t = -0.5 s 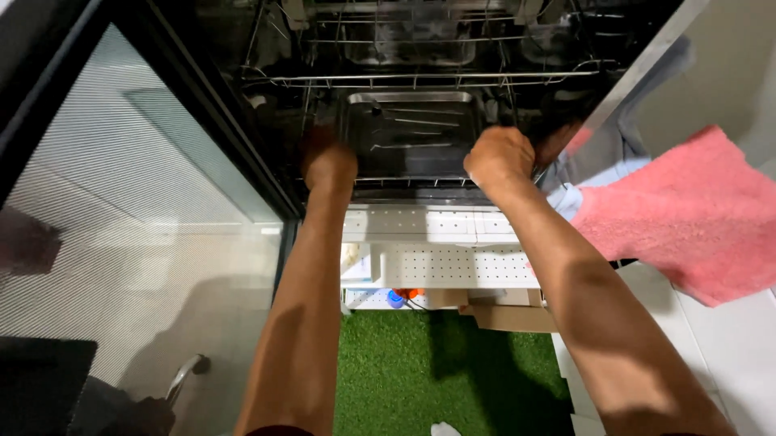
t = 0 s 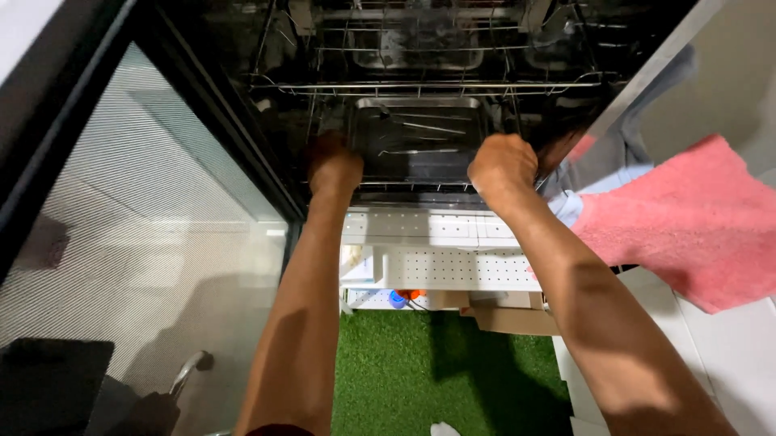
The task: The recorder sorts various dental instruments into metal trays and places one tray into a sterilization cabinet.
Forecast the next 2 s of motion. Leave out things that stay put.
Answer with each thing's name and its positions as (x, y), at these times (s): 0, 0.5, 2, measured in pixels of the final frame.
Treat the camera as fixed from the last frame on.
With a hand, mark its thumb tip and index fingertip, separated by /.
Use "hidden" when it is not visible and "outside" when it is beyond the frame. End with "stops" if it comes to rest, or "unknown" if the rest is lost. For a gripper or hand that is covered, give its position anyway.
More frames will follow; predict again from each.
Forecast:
steel tray with a few dental instruments: (417, 139) (420, 146) outside
left hand: (350, 155)/(341, 143) (343, 157)/(328, 129) unknown
right hand: (489, 164)/(492, 161) (495, 171)/(505, 178) outside

